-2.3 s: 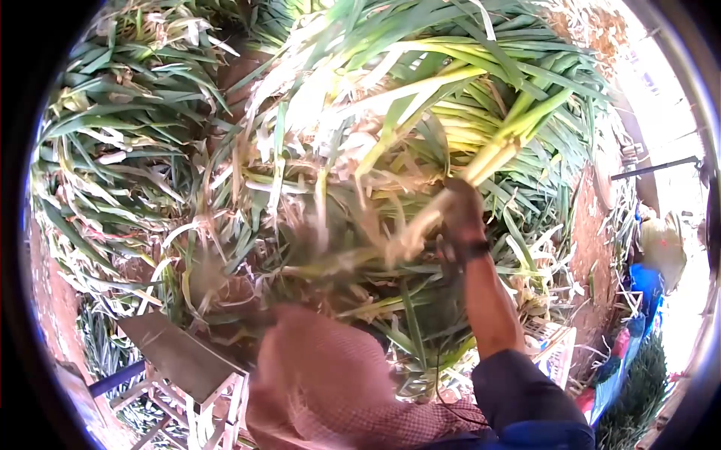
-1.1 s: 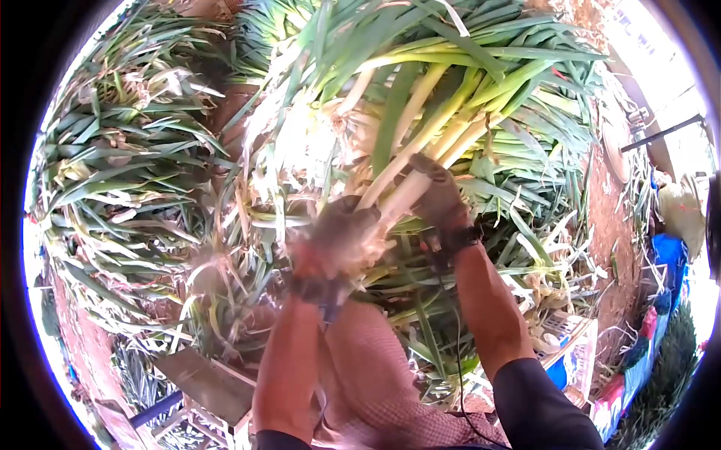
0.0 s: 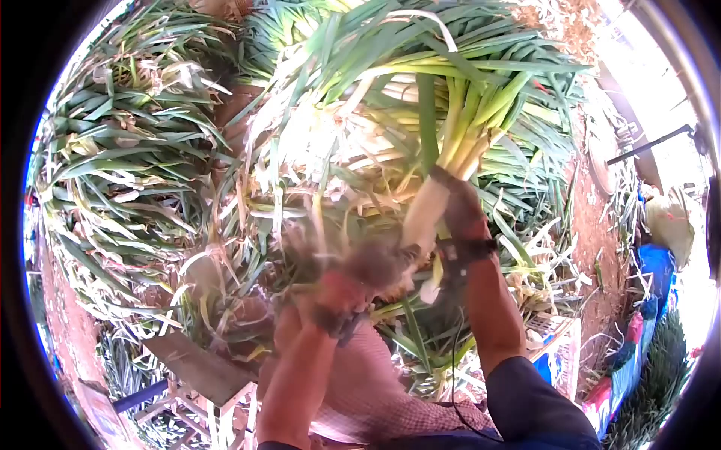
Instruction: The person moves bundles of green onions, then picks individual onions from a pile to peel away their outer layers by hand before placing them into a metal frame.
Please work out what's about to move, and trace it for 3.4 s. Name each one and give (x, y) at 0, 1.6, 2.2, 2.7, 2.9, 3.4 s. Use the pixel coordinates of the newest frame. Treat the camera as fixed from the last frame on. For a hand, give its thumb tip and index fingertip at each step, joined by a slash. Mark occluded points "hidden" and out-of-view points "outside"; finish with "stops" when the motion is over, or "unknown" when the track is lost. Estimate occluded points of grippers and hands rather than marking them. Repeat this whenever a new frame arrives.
bunch of green onions: (453, 160) (523, 374) (453, 370) (450, 365) (455, 364) (459, 363)
left hand: (410, 254)/(407, 237) (520, 388)/(516, 372) (468, 376)/(476, 364) (458, 373)/(471, 369) (464, 374)/(475, 369) (463, 369)/(474, 364)
right hand: (445, 165)/(433, 167) (508, 412)/(500, 398) (464, 355)/(462, 324) (522, 280)/(515, 283) (475, 337)/(474, 338) (493, 333)/(487, 335)

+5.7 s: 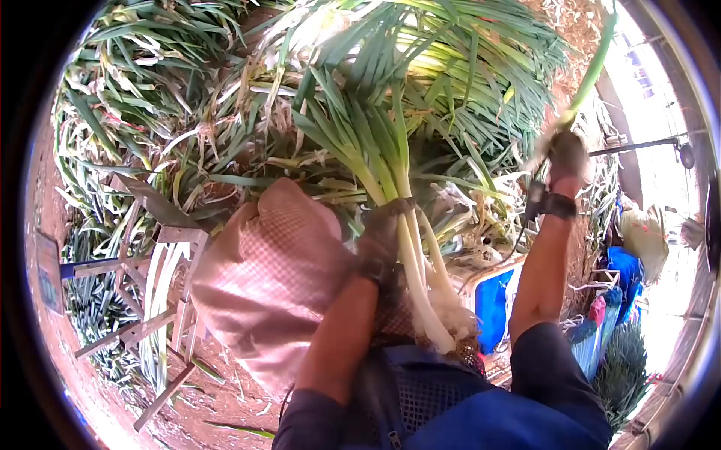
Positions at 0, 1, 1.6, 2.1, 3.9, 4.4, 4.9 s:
bunch of green onions: (394, 197) (394, 193) (388, 207) (317, 209) (283, 166) (287, 179) (300, 165)
left hand: (407, 206)/(414, 207) (409, 200)/(414, 200) (399, 201)/(418, 209) (275, 225)/(307, 198) (287, 160)/(282, 145) (303, 153)/(306, 156) (310, 166)/(311, 162)
right hand: (559, 129)/(554, 132) (438, 212)/(432, 226) (407, 232)/(413, 218) (376, 300)/(365, 272) (583, 216)/(583, 207) (382, 210)/(380, 179) (475, 186)/(483, 153)

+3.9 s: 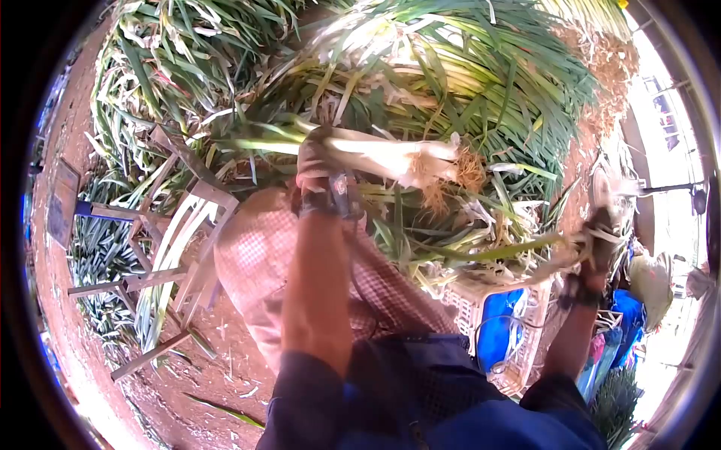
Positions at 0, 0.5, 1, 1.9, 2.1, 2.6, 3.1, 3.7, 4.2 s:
bunch of green onions: (329, 147) (337, 154) (346, 149) (351, 129) (354, 151) (398, 175) (386, 190) (114, 152) (95, 285)
left hand: (334, 143)/(331, 128) (351, 138)/(352, 142) (355, 151)/(356, 148) (342, 128)/(358, 114) (290, 106)/(324, 88) (224, 64)/(218, 74) (378, 173)/(418, 182) unknown
right hand: (594, 232)/(594, 224) (424, 185)/(425, 161) (500, 189)/(509, 163) (423, 231)/(411, 204) (477, 305)/(458, 269) (496, 324)/(470, 301) (484, 316)/(466, 276) (340, 297)/(331, 204) (128, 218)/(124, 213)

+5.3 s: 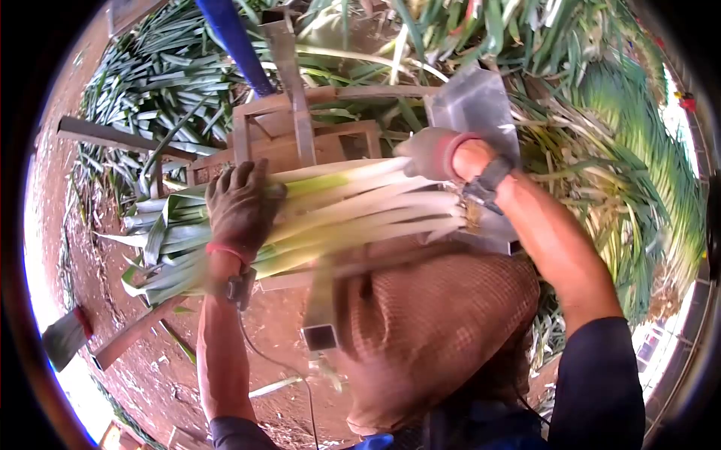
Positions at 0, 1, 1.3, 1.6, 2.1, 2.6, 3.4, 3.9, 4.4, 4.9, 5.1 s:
bunch of green onions: (299, 197) (381, 217) stops
pair of green onions: hidden hidden hidden hidden (625, 192) (623, 192) (631, 147) (649, 178) (645, 255) (630, 289) (633, 287)
left hand: (279, 189)/(263, 162) (501, 304)/(497, 281) (505, 312)/(501, 293) (465, 335)/(456, 318) (610, 251)/(613, 245) (601, 231)/(604, 226) (598, 183)/(590, 183) (619, 208)/(619, 198) (618, 284)/(620, 279) (599, 320)/(598, 311) (587, 321)/(589, 313)
right hand: (411, 172)/(404, 155) (583, 268)/(579, 267) (627, 224)/(624, 223) (613, 179)/(613, 171) (610, 198)/(609, 188) (610, 191)/(608, 183) (635, 212)/(638, 207) (615, 253)/(616, 249) (576, 339)/(579, 333) (624, 312)/(622, 305) (632, 301)/(636, 293)

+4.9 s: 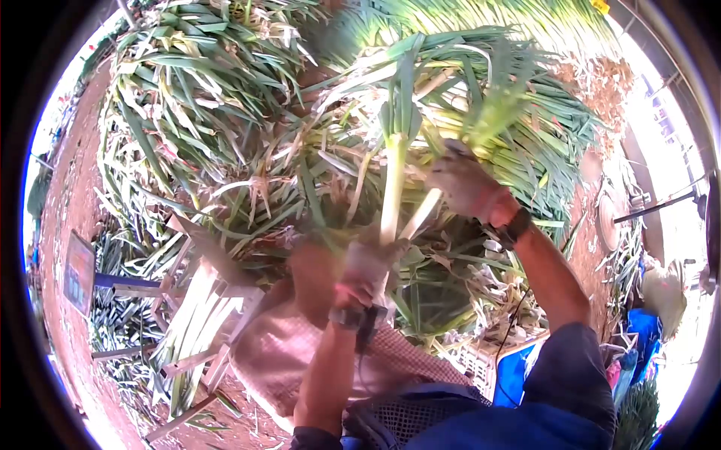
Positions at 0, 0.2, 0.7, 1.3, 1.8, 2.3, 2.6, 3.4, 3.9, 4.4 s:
pair of green onions: (400, 174) (396, 170) (386, 183) (380, 189) (320, 222) (324, 231) (326, 228) (334, 227) (336, 222) (342, 219)
left hand: (402, 242)/(398, 234) (405, 252)/(401, 242) (392, 249)/(391, 239) (356, 229)/(357, 216) (314, 221)/(320, 216) (351, 240)/(355, 232) (357, 232)/(352, 223) (352, 239)/(354, 229) (354, 233)/(357, 231) (347, 231)/(352, 227)
right hand: (450, 191)/(433, 190) (416, 180)/(405, 170) (390, 221)/(395, 231) (391, 244)/(394, 237) (372, 279)/(367, 266) (361, 239)/(365, 232) (321, 199)/(325, 195) (345, 222)/(343, 211) (340, 223)/(339, 221) (349, 213)/(353, 214)

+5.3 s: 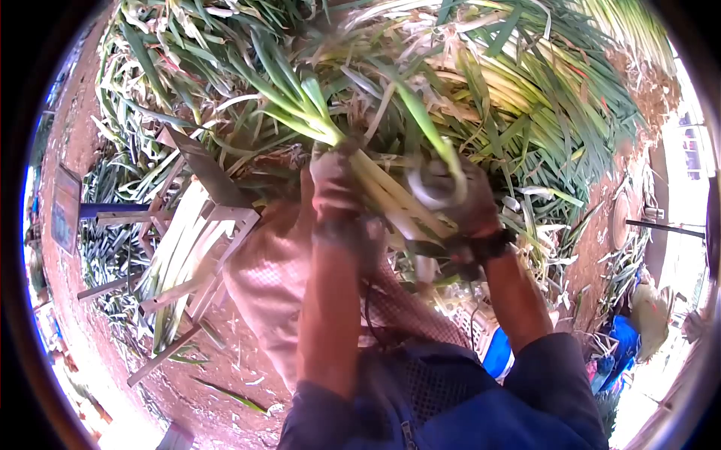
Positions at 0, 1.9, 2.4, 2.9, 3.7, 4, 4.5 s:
pair of green onions: (344, 152) (330, 163) (328, 158) (334, 167) (345, 166) (346, 162) (347, 159)
left hand: (338, 147)/(344, 137) (344, 162)/(332, 146) (329, 133)/(328, 139) (330, 143)/(326, 145) (336, 139)/(338, 147) (346, 140)/(339, 144) (339, 128)/(314, 131)
right hand: (458, 152)/(446, 160) (452, 224)/(461, 213) (499, 300)/(503, 298) (491, 238)/(498, 213) (450, 242)/(445, 232) (532, 290)/(533, 289) (439, 235)/(438, 240)

